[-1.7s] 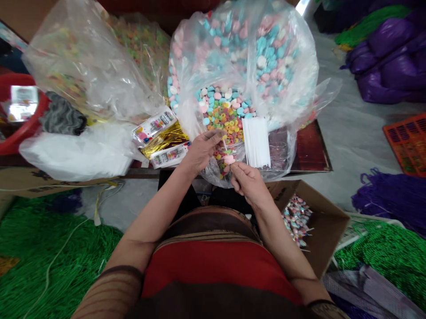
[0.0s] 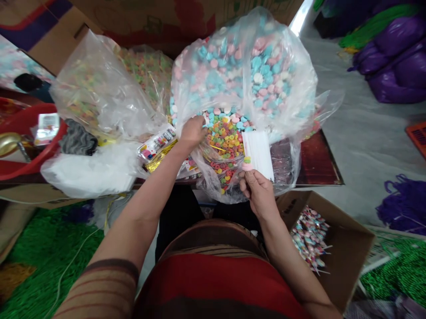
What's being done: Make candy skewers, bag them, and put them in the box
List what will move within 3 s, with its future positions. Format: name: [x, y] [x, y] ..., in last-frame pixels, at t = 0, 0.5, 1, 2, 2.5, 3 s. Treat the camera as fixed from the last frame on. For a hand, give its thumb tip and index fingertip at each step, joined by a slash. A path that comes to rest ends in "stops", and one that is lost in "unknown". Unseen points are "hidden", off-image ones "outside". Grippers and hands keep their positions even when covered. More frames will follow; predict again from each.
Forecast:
white stick skewer with candies: [247, 166] [237, 146] [236, 151] [236, 155] [236, 155] [227, 175]
pink marshmallow: hidden hidden [228, 162] [225, 162] [223, 164] [216, 154]
left hand: [203, 129]/[205, 126] [227, 153]/[223, 151] [226, 152]/[225, 156] [226, 162]/[227, 160] [226, 164]/[228, 163] [216, 153]/[219, 151]
right hand: [246, 169]/[241, 177] [228, 154]/[228, 153] [228, 160]/[230, 161] [228, 161]/[227, 165] [224, 164]/[228, 162] [228, 184]/[220, 184]

